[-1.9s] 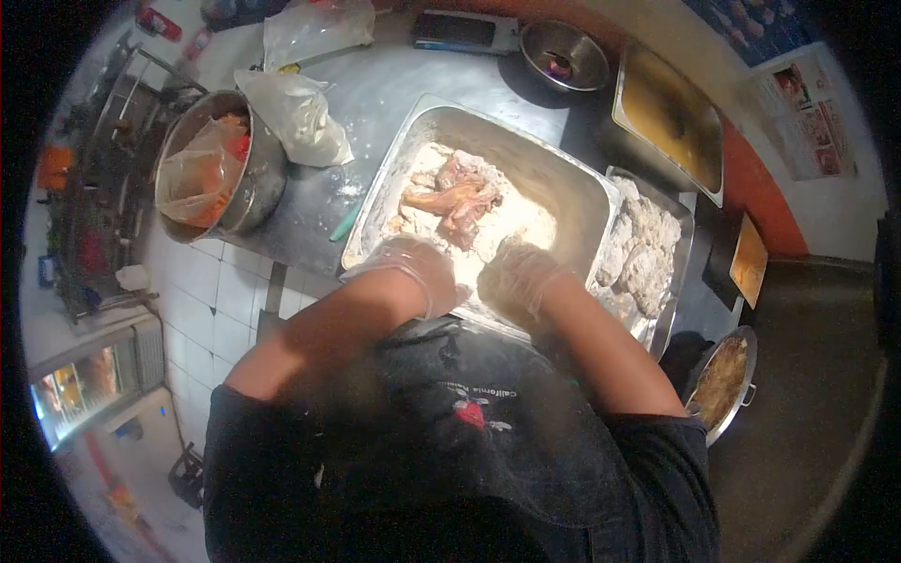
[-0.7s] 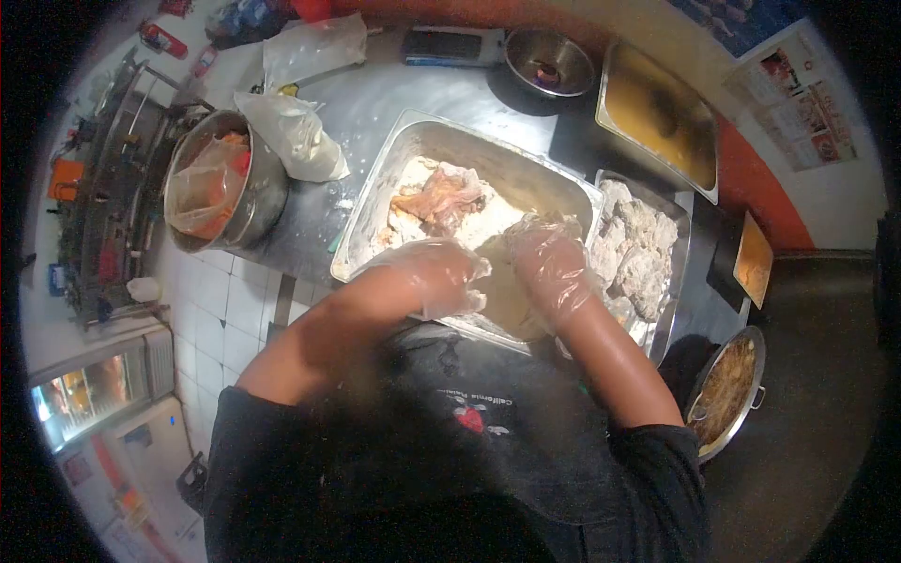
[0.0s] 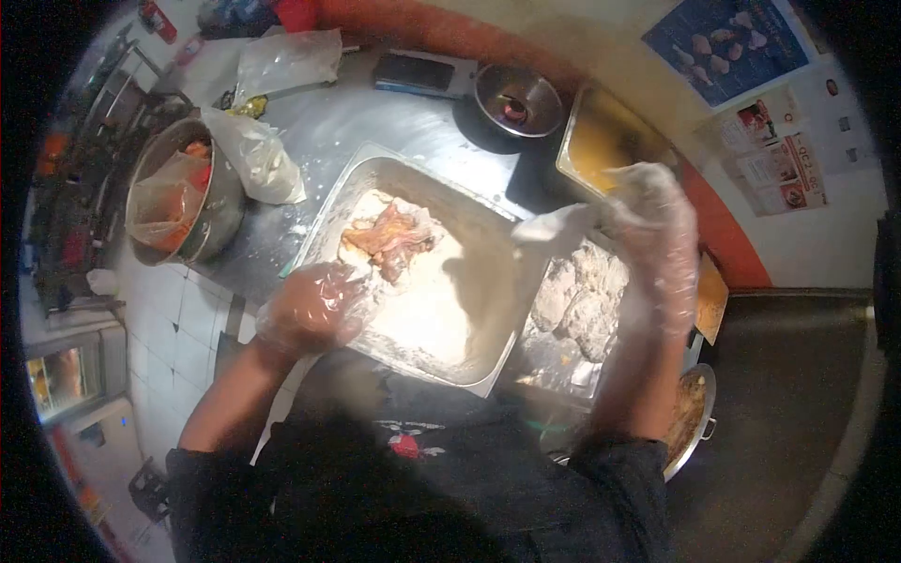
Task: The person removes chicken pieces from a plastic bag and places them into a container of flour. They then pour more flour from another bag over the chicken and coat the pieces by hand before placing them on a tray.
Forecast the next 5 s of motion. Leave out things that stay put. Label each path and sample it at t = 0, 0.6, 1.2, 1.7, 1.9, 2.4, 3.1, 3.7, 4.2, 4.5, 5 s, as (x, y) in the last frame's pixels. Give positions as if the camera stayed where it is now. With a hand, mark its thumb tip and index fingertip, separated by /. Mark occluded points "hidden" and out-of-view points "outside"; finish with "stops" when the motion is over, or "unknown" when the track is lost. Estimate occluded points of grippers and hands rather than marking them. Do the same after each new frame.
pile of chicken pieces: (390, 236) (390, 236) (390, 236) (390, 236) (390, 236) (390, 236) (403, 240) (395, 266) (407, 264) (409, 260) (418, 248)
single chicken piece: hidden hidden (623, 146) (333, 265) (290, 293) (290, 293) hidden hidden hidden hidden hidden
left hand: (360, 312)/(360, 288) (359, 327)/(358, 287) (361, 318)/(358, 289) (323, 313)/(321, 300) (303, 315)/(305, 304) (335, 345)/(330, 327) (374, 261)/(363, 220) (388, 288)/(397, 246) (341, 315)/(333, 268) (365, 326)/(381, 295) (398, 263)/(401, 223)
right hand: (609, 201)/(617, 178) (612, 169)/(623, 168) (636, 127)/(635, 135) (456, 217)/(467, 207) (428, 272)/(443, 267) (362, 344)/(373, 344) (404, 264)/(419, 259) (372, 300)/(382, 275) (373, 347)/(393, 343) (349, 337)/(374, 326) (371, 291)/(405, 239)

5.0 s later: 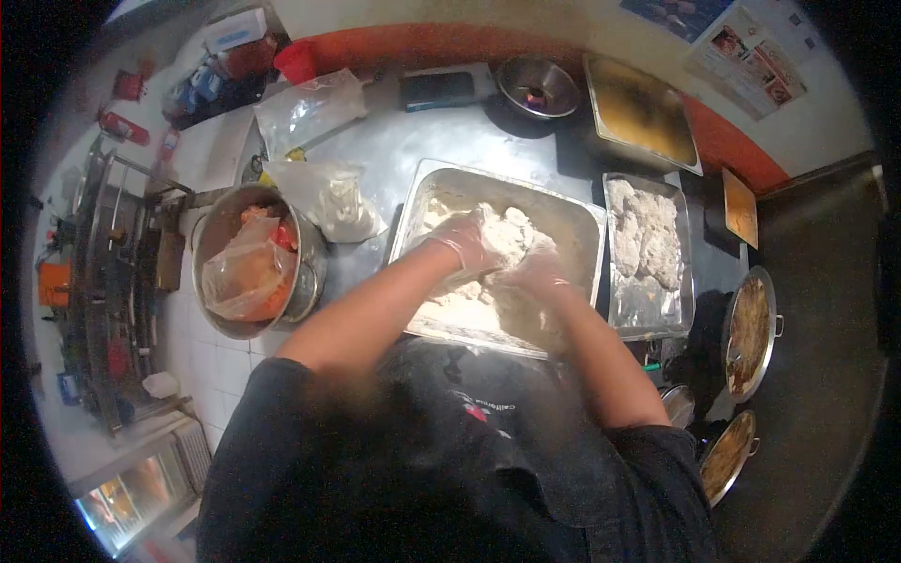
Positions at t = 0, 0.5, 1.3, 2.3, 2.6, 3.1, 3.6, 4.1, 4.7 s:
pile of chicken pieces: (504, 239) (477, 253) (492, 235) (486, 254) (493, 251) (499, 241) (486, 251) (492, 230) (482, 248)
left hand: (500, 255)/(485, 221) (481, 295)/(451, 260) (493, 248)/(455, 233) (482, 297)/(474, 262) (485, 257)/(447, 220) (486, 237)/(463, 235) (484, 284)/(474, 244) (502, 247)/(455, 217) (488, 289)/(466, 253)
right hand: (497, 282)/(511, 229) (498, 333)/(525, 299) (506, 250)/(515, 232) (494, 318)/(507, 301) (510, 289)/(526, 252) (502, 283)/(516, 265) (475, 307)/(489, 254) (487, 252)/(505, 224) (501, 320)/(507, 314)

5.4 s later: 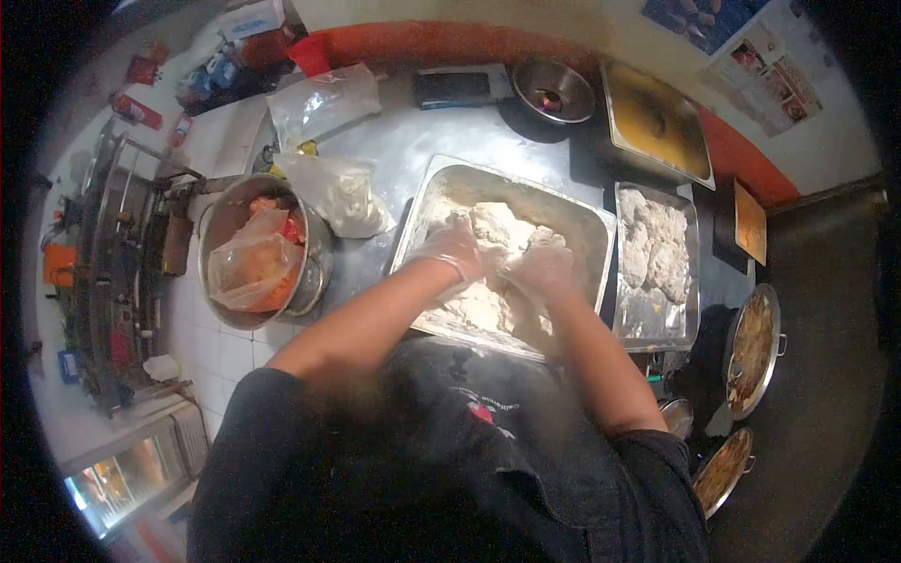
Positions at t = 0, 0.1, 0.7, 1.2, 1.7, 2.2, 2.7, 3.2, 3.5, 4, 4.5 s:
pile of chicken pieces: (501, 236) (495, 235) (502, 260) (499, 260) (498, 240) (500, 258) (506, 245) (499, 256) (497, 260) (499, 243) (492, 260)
left hand: (499, 254)/(456, 219) (503, 250)/(460, 220) (488, 309)/(465, 263) (477, 252)/(457, 231) (502, 233)/(471, 231) (493, 300)/(464, 251) (492, 257)/(473, 218) (498, 259)/(461, 243) (487, 304)/(464, 251) (484, 268)/(460, 226) (492, 292)/(459, 260)
right hand: (509, 281)/(525, 255) (492, 267)/(508, 242) (513, 333)/(522, 325) (507, 295)/(528, 249) (498, 267)/(492, 237) (495, 339)/(506, 314) (517, 298)/(527, 253) (515, 296)/(530, 280) (492, 316)/(507, 298) (520, 276)/(536, 258) (523, 325)/(534, 307)

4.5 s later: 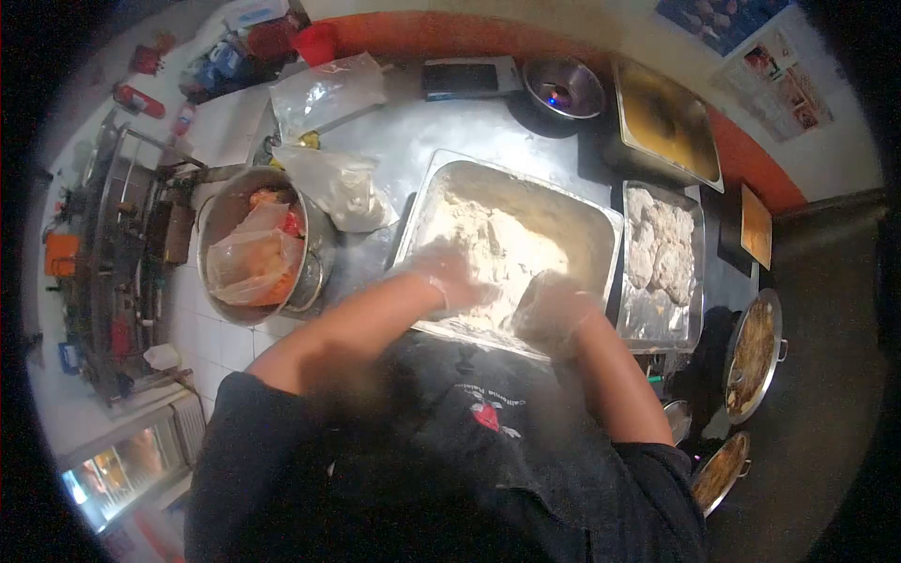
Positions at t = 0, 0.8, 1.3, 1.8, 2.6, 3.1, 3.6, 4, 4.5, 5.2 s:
pile of chicken pieces: (496, 258) (512, 240) (504, 242) (500, 266) (504, 252) (496, 252) (503, 246) (510, 230) (505, 254) (506, 233)
left hand: (495, 292)/(462, 256) (491, 238)/(451, 205) (505, 217)/(488, 213) (487, 315)/(478, 256) (489, 282)/(483, 240) (489, 301)/(472, 242) (476, 280)/(447, 258) (501, 244)/(473, 221) (504, 292)/(492, 267) (494, 241)/(471, 238)
right hand: (526, 324)/(537, 306) (533, 268)/(557, 254) (515, 212)/(516, 222) (509, 337)/(540, 308) (528, 285)/(519, 266) (488, 328)/(488, 325) (525, 280)/(532, 251) (510, 251)/(508, 230) (506, 325)/(521, 309) (501, 249)/(510, 240)

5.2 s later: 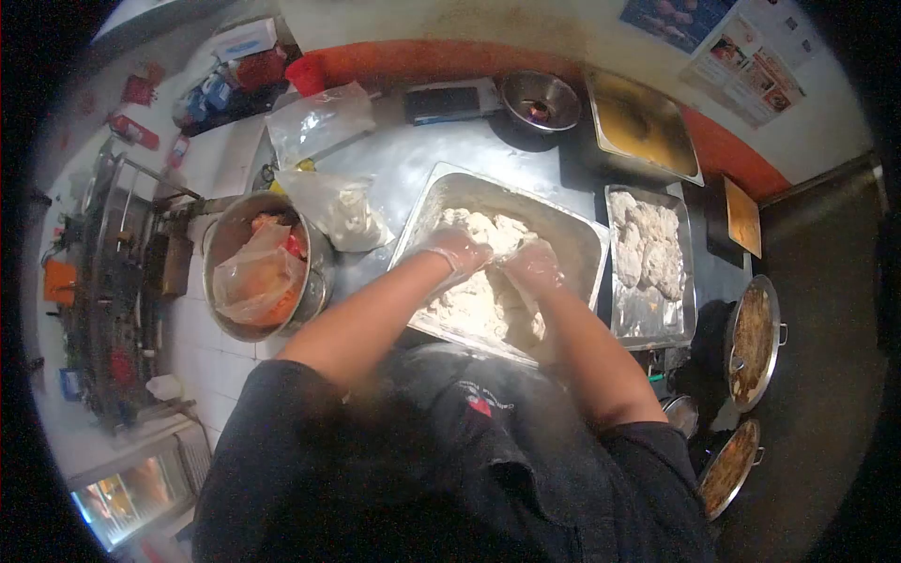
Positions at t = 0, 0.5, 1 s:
pile of chicken pieces: (496, 242) (496, 272) (530, 274)
left hand: (485, 251)/(464, 251) (487, 317)/(457, 281) (506, 306)/(487, 259)
right hand: (492, 256)/(499, 249) (525, 327)/(531, 323) (573, 290)/(579, 266)

